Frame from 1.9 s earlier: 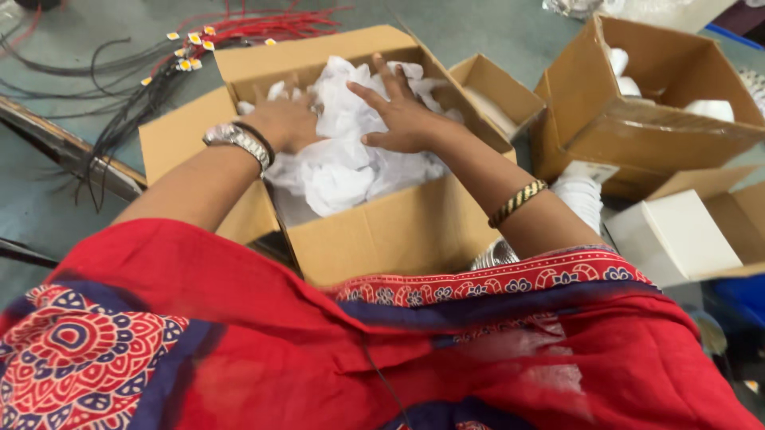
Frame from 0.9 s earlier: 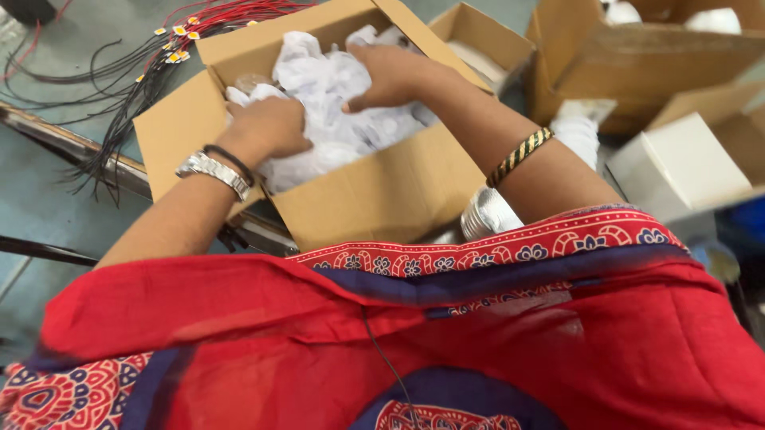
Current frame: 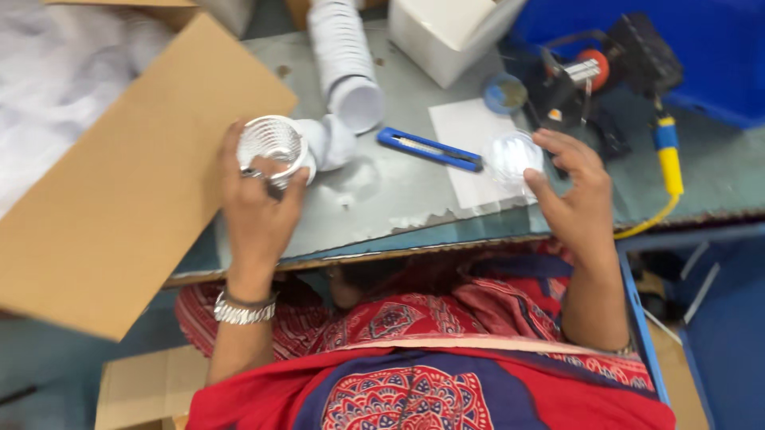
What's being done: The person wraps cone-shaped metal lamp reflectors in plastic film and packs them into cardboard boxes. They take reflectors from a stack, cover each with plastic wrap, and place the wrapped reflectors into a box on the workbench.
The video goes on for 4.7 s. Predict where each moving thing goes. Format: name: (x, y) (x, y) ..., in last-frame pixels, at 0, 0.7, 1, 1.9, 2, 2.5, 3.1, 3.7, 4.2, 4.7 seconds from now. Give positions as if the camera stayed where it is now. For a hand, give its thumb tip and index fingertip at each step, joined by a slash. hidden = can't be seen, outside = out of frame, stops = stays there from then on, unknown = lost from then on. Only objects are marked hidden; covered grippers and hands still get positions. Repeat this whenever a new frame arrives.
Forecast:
silver cone reflector: (270, 147) (281, 160) (246, 191) (385, 225) (390, 209) (399, 226) (409, 220) (412, 218) (421, 187) (430, 180)
clear plastic disc: (516, 158) (513, 153) (517, 150) (464, 216) (475, 201) (417, 221) (423, 214) (426, 212) (436, 189) (431, 186)
left hand: (308, 171)/(286, 161) (315, 186)/(283, 178) (285, 209)/(213, 180) (374, 233)/(377, 181) (378, 218)/(382, 172) (395, 230)/(399, 192) (420, 237)/(410, 188) (424, 237)/(412, 188) (442, 218)/(423, 150) (436, 198)/(431, 154)
right hand: (522, 177)/(534, 141) (507, 177)/(498, 127) (516, 173)/(510, 123) (471, 255)/(460, 187) (474, 243)/(474, 174) (428, 259)/(408, 201) (429, 246)/(415, 186) (432, 244)/(420, 184) (429, 215)/(430, 161) (443, 178)/(428, 141)

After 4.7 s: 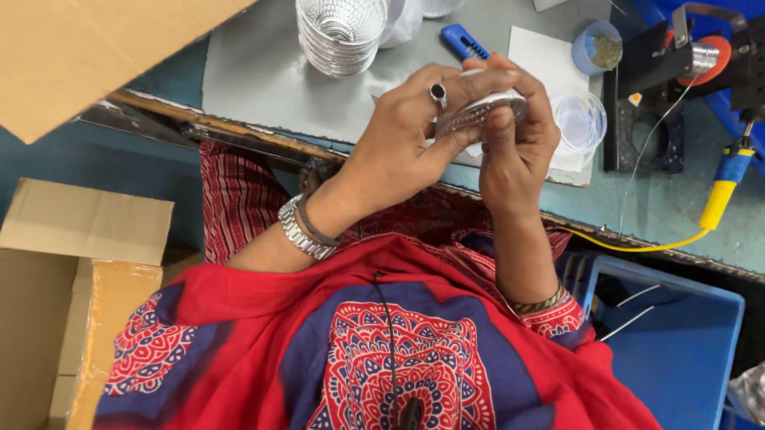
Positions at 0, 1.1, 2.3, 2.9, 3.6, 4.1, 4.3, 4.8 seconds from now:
silver cone reflector: (480, 111) (438, 117) hidden hidden hidden hidden hidden hidden
silver cone reflector: (342, 14) (342, 14) (342, 14) (337, 14) (458, 133) (444, 152) (454, 137) (448, 144)
clear plastic disc: (482, 117) (438, 118) hidden hidden hidden hidden hidden hidden
clear plastic disc: (577, 121) (577, 121) (577, 121) (577, 121) (574, 122) (606, 114) (538, 139) (494, 146)
left hand: (480, 133)/(507, 75) (434, 128)/(422, 88) (451, 148)/(449, 100) (364, 65)/(345, 65) (443, 160)/(420, 131) (416, 126)/(438, 123) (425, 118)/(445, 111) (450, 158)/(455, 117)
right hand: (501, 113)/(498, 64) (465, 127)/(458, 75) outside (557, 140)/(588, 92) (544, 152)/(571, 100) (570, 145)/(601, 82) (506, 190)/(527, 117) (471, 195)/(493, 118)

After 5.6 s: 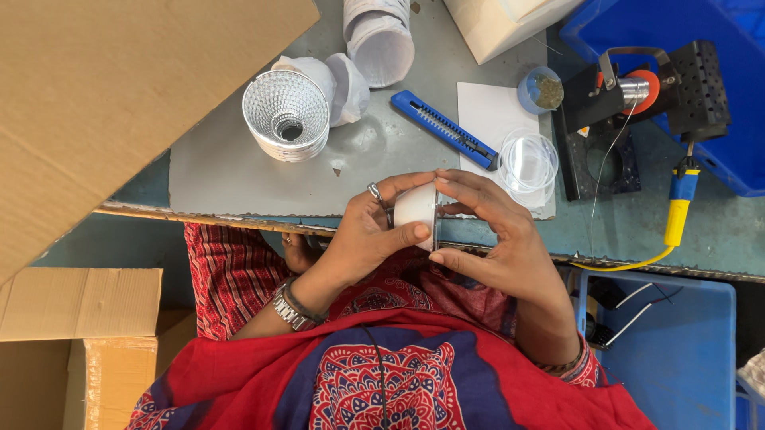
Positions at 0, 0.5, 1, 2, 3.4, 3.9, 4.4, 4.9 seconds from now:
silver cone reflector: (415, 215) (432, 184) (445, 176) (406, 190) (408, 167) (407, 181) outside hidden
clear plastic disc: (435, 216) (456, 191) (449, 190) (414, 196) (414, 161) (414, 169) hidden hidden
left hand: (426, 228)/(431, 178) (459, 212)/(460, 146) (434, 211)/(422, 165) (409, 209)/(402, 176) (420, 204)/(410, 162) (406, 184)/(407, 160) (399, 186)/(369, 115) (303, 154)/(284, 124)
right hand: (435, 257)/(438, 185) (448, 233)/(458, 160) (456, 194)/(458, 131) (430, 193)/(410, 168) (452, 173)/(427, 142) (428, 182)/(418, 162) outside unknown

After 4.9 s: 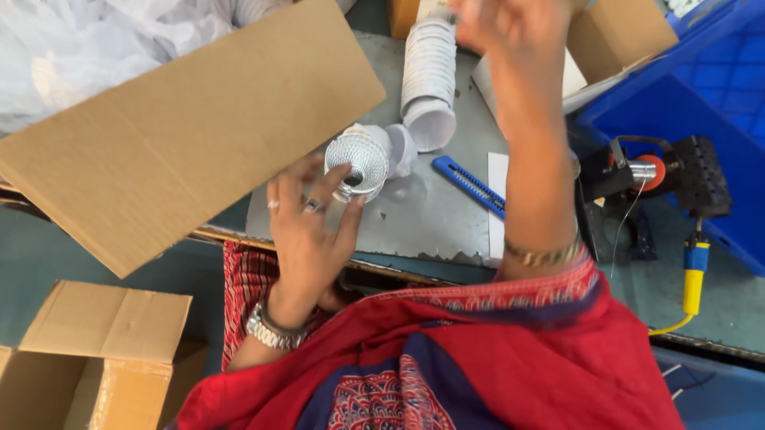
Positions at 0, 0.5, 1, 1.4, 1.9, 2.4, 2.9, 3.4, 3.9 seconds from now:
silver cone reflector: (356, 162) (353, 173) (444, 240) (458, 264) (448, 241) (455, 242) (456, 242) (460, 226) (476, 242)
clear plastic disc: (552, 227) (552, 227) (545, 225) (494, 258) (479, 242) (472, 244) (472, 243) (475, 230) (478, 246)
left hand: (358, 201)/(348, 175) (363, 208)/(355, 204) (432, 288)/(427, 244) (442, 272)/(443, 204) (451, 271)/(450, 219) (458, 267)/(463, 223) (457, 266)/(464, 223) (463, 252)/(458, 199) (464, 248)/(466, 209)

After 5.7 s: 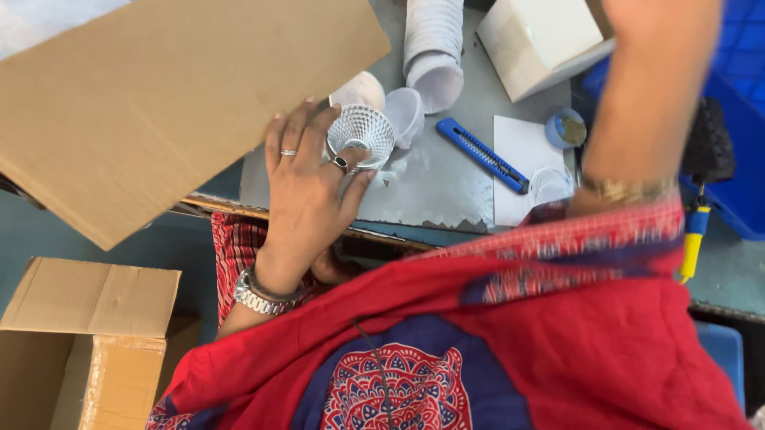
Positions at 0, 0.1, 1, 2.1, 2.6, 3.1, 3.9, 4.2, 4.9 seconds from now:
silver cone reflector: (360, 137) (361, 137) (417, 195) (432, 214) (438, 213) (455, 203) (449, 198) (451, 202) (469, 188)
clear plastic disc: (552, 186) (552, 186) (554, 190) (468, 207) (472, 213) (488, 204) (466, 199) (468, 203) (480, 190)
left hand: (371, 176)/(364, 156) (368, 177)/(367, 161) (398, 213)/(392, 196) (424, 216)/(430, 173) (434, 220)/(438, 175) (450, 211)/(457, 169) (446, 205)/(455, 169) (447, 206)/(458, 170) (473, 202)/(463, 153)

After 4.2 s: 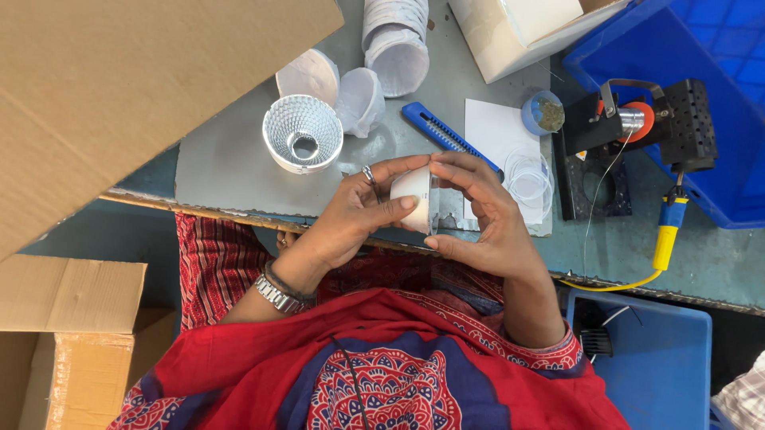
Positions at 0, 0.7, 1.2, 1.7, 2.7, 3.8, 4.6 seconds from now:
silver cone reflector: (411, 199) (428, 181) (430, 202) (421, 189) (402, 197) hidden hidden
clear plastic disc: (432, 199) (443, 184) (431, 209) (422, 197) (401, 201) hidden hidden
left hand: (411, 202)/(424, 160) (436, 199)/(425, 144) (433, 216)/(423, 170) (420, 203)/(399, 162) (399, 210)/(370, 168) unknown
right hand: (427, 245)/(433, 169) (431, 220)/(442, 149) (459, 191)/(432, 151) (454, 203)/(434, 151) (423, 202)/(410, 170) (454, 192)/(447, 174) (501, 207)/(535, 149)

